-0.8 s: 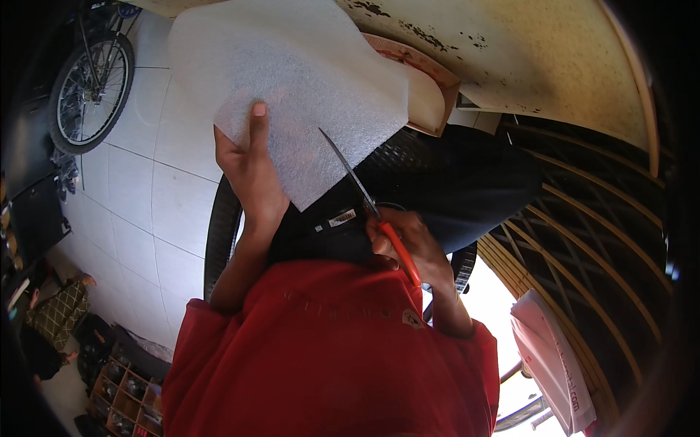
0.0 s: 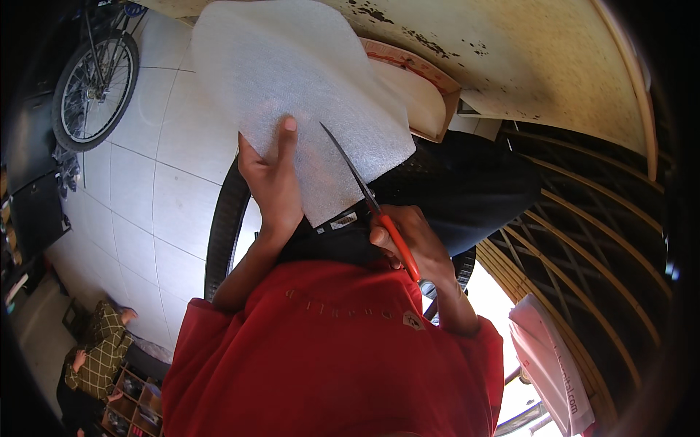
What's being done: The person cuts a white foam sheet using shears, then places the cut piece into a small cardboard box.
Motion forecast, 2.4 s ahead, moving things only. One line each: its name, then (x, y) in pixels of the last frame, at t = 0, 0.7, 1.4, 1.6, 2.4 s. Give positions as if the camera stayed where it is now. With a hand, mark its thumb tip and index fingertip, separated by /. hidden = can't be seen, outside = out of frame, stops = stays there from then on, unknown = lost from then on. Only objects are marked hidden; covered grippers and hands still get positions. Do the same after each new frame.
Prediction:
white foam sheet: (304, 104) (308, 106) (318, 118) (318, 117) (324, 124)
orange-handled shears: (374, 208) (371, 204) (361, 188) (356, 183) (346, 183)
left hand: (289, 122)/(273, 111) (278, 114)/(276, 111) (297, 126)/(295, 123) (302, 128)/(298, 123) (277, 110)/(274, 110)
right hand: (367, 236)/(382, 239) (358, 226)/(380, 238) (345, 208)/(373, 224) (336, 199)/(370, 222) (331, 198)/(365, 214)

